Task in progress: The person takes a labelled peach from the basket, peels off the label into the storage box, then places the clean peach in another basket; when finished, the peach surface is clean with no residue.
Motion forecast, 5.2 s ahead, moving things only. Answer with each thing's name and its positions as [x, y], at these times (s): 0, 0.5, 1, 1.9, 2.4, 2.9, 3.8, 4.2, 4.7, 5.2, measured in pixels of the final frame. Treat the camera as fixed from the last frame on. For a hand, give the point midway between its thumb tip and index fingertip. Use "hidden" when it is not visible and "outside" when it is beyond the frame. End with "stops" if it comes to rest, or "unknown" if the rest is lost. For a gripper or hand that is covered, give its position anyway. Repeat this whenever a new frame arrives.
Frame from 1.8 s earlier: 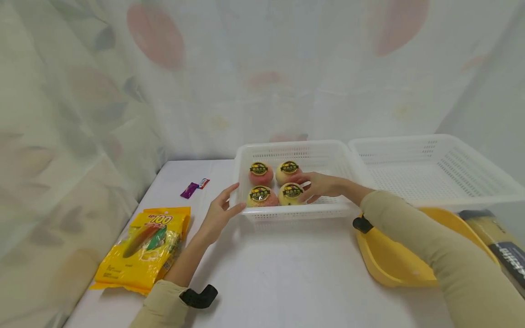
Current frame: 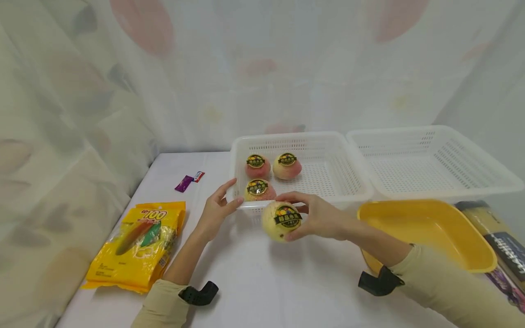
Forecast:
yellow-pink peach: [281, 221] [285, 251] [295, 246] stops
round black and gold label: [287, 217] [290, 245] [301, 240] [304, 239] [302, 240] [301, 242] [299, 240] [300, 240] stops
left hand: [233, 188] [232, 188] [233, 187] [223, 177] [281, 223] [291, 239] stops
right hand: [274, 218] [278, 249] [289, 243] [292, 244] [290, 244] [291, 244] [307, 237] stops

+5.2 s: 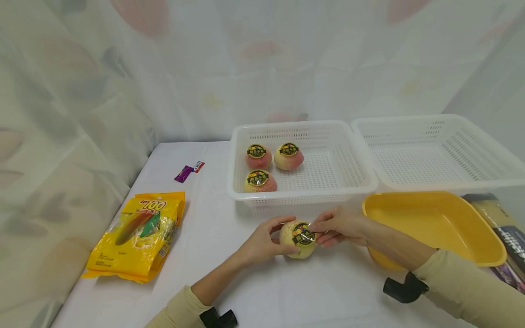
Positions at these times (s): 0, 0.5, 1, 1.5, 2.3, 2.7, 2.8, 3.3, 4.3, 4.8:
round black and gold label: [304, 234] [333, 211] [385, 214] [378, 221] stops
left hand: [292, 235] [291, 235] [291, 235] [291, 234] [291, 235] [291, 235] [292, 235] [290, 234] [231, 181] [232, 181]
right hand: [305, 230] [338, 209] [389, 216] [379, 223] [369, 209] [323, 221] [311, 224] [290, 231] stops

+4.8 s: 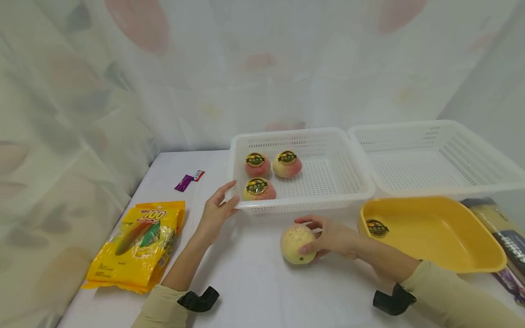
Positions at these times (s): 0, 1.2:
yellow-pink peach: [299, 245] [375, 129]
right hand: [291, 236] [374, 122]

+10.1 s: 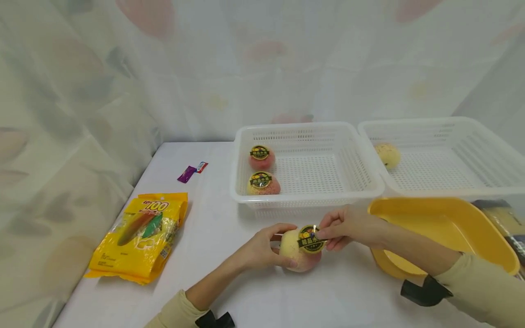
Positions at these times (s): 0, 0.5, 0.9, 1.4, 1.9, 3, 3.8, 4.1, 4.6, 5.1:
round black and gold label: [312, 240] [377, 223] [398, 246] [394, 248] [396, 251] stops
left hand: [291, 247] [292, 247] [292, 247] [292, 247] [292, 247] [292, 247] [272, 221] [226, 177] [229, 181] [230, 182]
right hand: [314, 237] [380, 225] [401, 245] [395, 249] [399, 250] [323, 229] [290, 244] [290, 245] [290, 245] [295, 240]

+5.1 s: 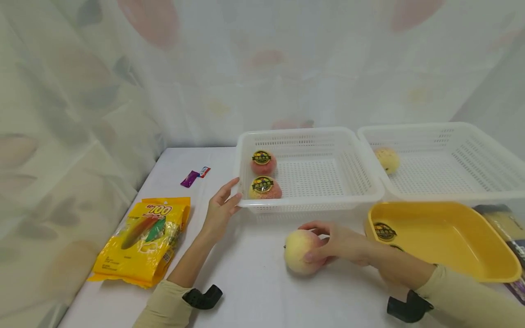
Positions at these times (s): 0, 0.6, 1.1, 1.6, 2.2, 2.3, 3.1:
yellow-pink peach: [304, 252] [380, 158] [407, 169] [403, 182] stops
right hand: [297, 243] [378, 155] [405, 163] [396, 179] [398, 179] [400, 178] [390, 120]

